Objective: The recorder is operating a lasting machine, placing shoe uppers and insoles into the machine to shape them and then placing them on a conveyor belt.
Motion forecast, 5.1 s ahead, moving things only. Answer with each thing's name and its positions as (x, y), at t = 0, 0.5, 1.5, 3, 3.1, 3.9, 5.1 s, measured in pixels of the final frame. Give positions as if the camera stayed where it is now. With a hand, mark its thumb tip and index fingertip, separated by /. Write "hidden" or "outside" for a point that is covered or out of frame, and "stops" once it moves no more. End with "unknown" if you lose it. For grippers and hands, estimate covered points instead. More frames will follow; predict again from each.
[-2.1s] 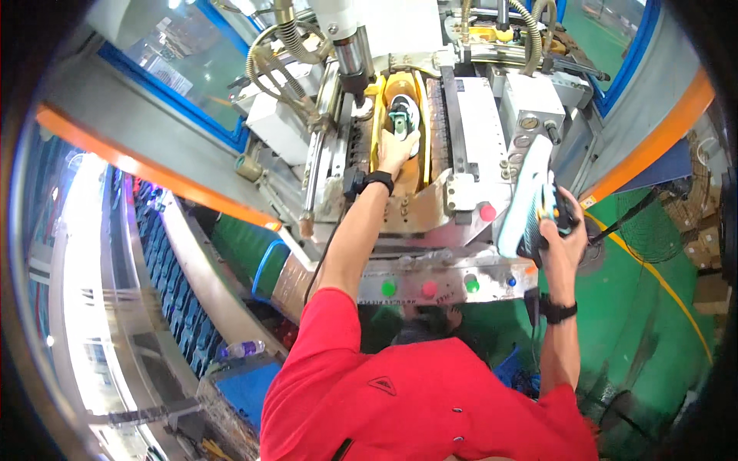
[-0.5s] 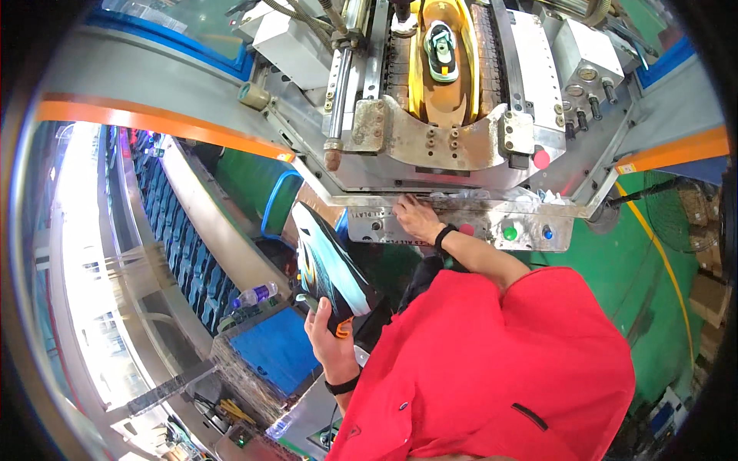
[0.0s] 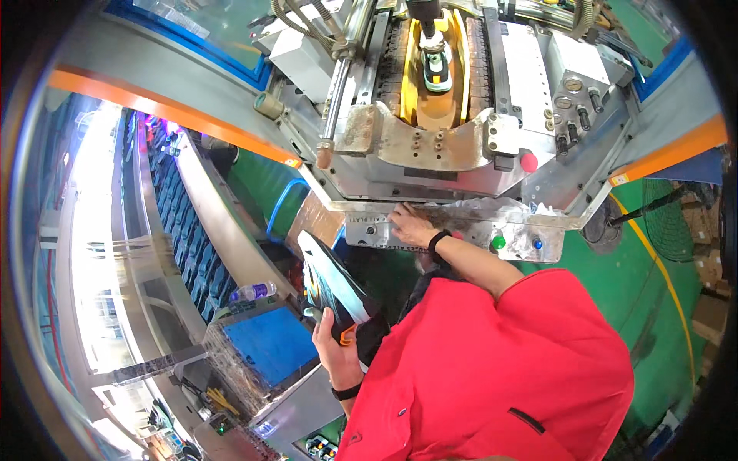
black and teal sneaker: (334, 288) (346, 333) (312, 443) hidden hidden hidden hidden
black and teal sneaker: (436, 63) (436, 63) (436, 63) (436, 63) (436, 63) (437, 66) (287, 224)
black and teal sneaker: hidden hidden hidden outside outside (550, 147) (440, 67)
left hand: (324, 310)/(329, 308) (349, 351)/(351, 343) (322, 426)/(327, 423) (203, 413)/(193, 430) (200, 404)/(190, 425) (432, 85)/(421, 95) (283, 253)/(286, 246)
right hand: (394, 231)/(392, 220) (399, 228)/(394, 219) (161, 425)/(156, 429) (188, 439)/(157, 441) (191, 433)/(159, 434) (557, 162)/(567, 135) (439, 62)/(457, 53)

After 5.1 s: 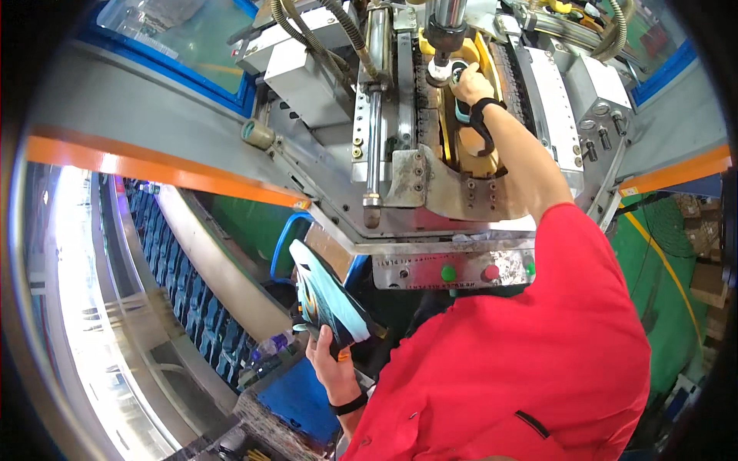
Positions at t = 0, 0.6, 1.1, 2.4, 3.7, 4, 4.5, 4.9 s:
black and teal sneaker: (326, 297) (373, 317) (377, 328) (388, 447) hidden hidden hidden hidden
black and teal sneaker: hidden hidden hidden outside outside outside (345, 400) (572, 197)
left hand: (325, 327)/(324, 316) (354, 345)/(354, 334) (361, 342)/(363, 332) (391, 430)/(393, 428) (361, 433)/(358, 428) outside (338, 397)/(332, 359) (491, 149)/(457, 135)
right hand: (455, 83)/(472, 72) (422, 264)/(419, 258) outside (196, 111)/(179, 108) outside outside (401, 416)/(368, 365) (577, 209)/(583, 177)

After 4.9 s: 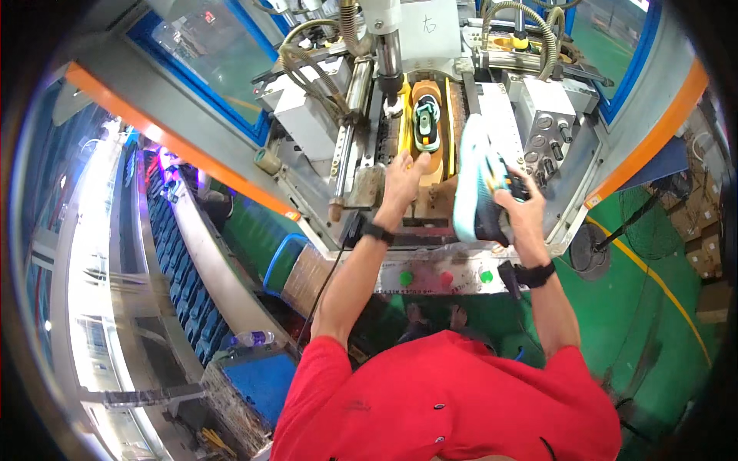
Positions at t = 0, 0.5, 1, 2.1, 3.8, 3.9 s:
black and teal sneaker: (427, 122) (418, 124) (353, 217) (330, 284) outside outside
black and teal sneaker: (485, 182) (535, 141) (429, 123) (424, 120) hidden hidden
left hand: (425, 158)/(406, 154) (431, 131)/(420, 130) (342, 253)/(342, 239) (325, 310)/(326, 306) outside outside
right hand: (496, 194)/(504, 170) (552, 148)/(562, 131) (431, 108)/(439, 103) (387, 276)/(385, 270) (358, 257)/(355, 245) (352, 258)/(349, 247)

